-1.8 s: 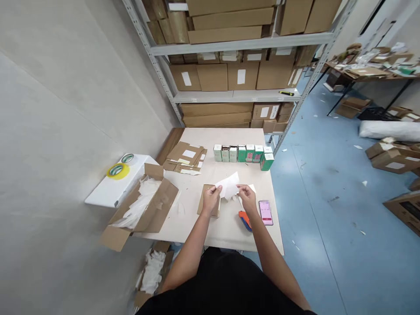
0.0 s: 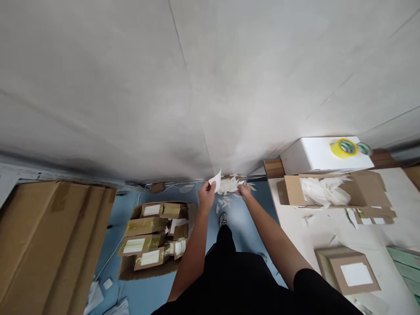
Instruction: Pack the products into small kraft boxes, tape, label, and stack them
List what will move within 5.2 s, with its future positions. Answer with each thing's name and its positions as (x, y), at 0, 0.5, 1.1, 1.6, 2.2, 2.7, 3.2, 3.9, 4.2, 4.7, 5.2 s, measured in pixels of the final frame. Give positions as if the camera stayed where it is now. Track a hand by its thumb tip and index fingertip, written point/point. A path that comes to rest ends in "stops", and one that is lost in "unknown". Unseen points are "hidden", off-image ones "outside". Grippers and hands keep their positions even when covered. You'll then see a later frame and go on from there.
white shipping label: (215, 181) (217, 174) (307, 192) outside (378, 276) (354, 264) (348, 261) (349, 259) (348, 245) (341, 227) hidden
small taped kraft box: (348, 271) (348, 271) (348, 271) (348, 271) (348, 271) (348, 271) (348, 271) (346, 258) (347, 249) (341, 239) (351, 242)
left hand: (216, 182)/(216, 183) (218, 178)/(218, 183) (298, 204)/(297, 198) (400, 290)/(390, 257) (372, 268)/(368, 265) (343, 256)/(344, 256) (339, 255)/(339, 253) (335, 260)/(350, 260) (345, 249)/(348, 240) (337, 240)/(335, 229) (341, 248)/(342, 230)
right hand: (236, 183)/(239, 186) (240, 176)/(241, 177) (312, 205)/(301, 204) outside/(407, 285) (377, 283)/(375, 282) (347, 271)/(353, 279) (341, 269)/(344, 273) (335, 272)/(339, 275) (335, 259)/(343, 261) (338, 252)/(342, 256) (343, 255)/(350, 253)

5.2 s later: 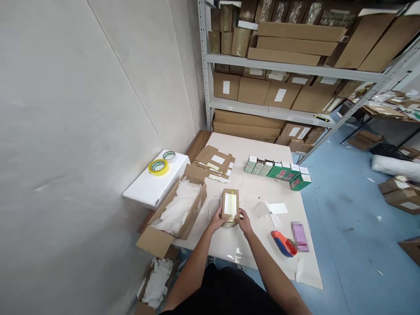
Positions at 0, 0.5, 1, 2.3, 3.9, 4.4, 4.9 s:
small taped kraft box: (230, 207) (232, 208) (182, 262) hidden hidden hidden hidden
left hand: (230, 220)/(223, 204) (235, 228)/(220, 211) (199, 300)/(165, 285) unknown
right hand: (236, 219)/(238, 209) (245, 222)/(242, 208) (212, 274)/(202, 245) unknown

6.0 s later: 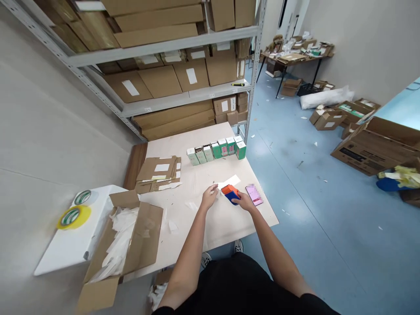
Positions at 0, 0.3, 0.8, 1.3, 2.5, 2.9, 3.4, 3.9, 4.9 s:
orange and blue tape dispenser: (226, 196) (221, 190) (204, 196) hidden (75, 248) (73, 255) (68, 251) stops
left hand: (218, 189)/(219, 185) (214, 181)/(216, 182) (192, 183)/(199, 188) (165, 190)/(170, 191) outside outside (31, 262)/(31, 252) (132, 204)/(135, 195) (231, 158)/(231, 152)

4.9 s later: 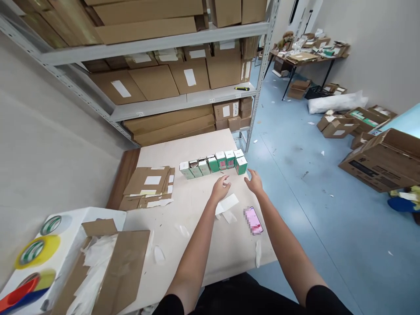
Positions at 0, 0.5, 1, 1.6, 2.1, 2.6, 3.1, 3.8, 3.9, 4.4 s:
green and white product box: (241, 164) (241, 165) (239, 166) (229, 178) (198, 196) (178, 234) (179, 236) (182, 238) (181, 238) (176, 238)
left hand: (229, 184)/(229, 176) (243, 170)/(240, 160) (240, 171)/(237, 162) (224, 177)/(225, 171) (190, 202)/(189, 194) (164, 245)/(168, 234) (170, 248)/(166, 234) (171, 247)/(175, 237) (172, 249)/(174, 241) (164, 235)/(169, 230)
right hand: (246, 178)/(247, 170) (246, 174)/(246, 165) (242, 169)/(240, 160) (234, 176)/(231, 170) (201, 196)/(196, 190) (179, 239)/(176, 231) (180, 246)/(175, 235) (183, 258)/(180, 240) (183, 259)/(178, 243) (183, 258)/(176, 247)

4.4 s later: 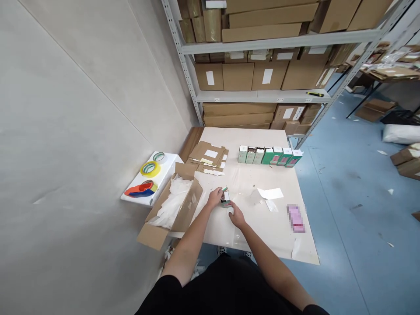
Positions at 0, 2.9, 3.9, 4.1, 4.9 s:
green and white product box: (225, 199) hidden (219, 205) stops
pale blue tumbler: hidden (214, 169) (215, 174) (221, 172) (222, 173)
right hand: (231, 214)/(227, 204) (212, 165)/(218, 154) (216, 185)/(223, 159) (217, 185)/(230, 159) (217, 187)/(233, 163)

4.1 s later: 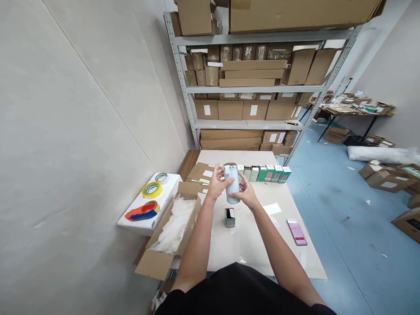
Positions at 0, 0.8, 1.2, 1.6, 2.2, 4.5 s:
pale blue tumbler: (232, 183) (232, 184) (231, 184) (230, 184) (230, 185) (229, 214)
left hand: (232, 178)/(218, 161) (234, 177)/(218, 162) (233, 178)/(218, 163) (232, 178)/(219, 164) (232, 177)/(221, 164) (227, 213)/(225, 208)
right hand: (229, 194)/(237, 172) (229, 196)/(240, 175) (227, 196)/(241, 175) (228, 195)/(243, 174) (228, 198)/(239, 176) (234, 214)/(233, 214)

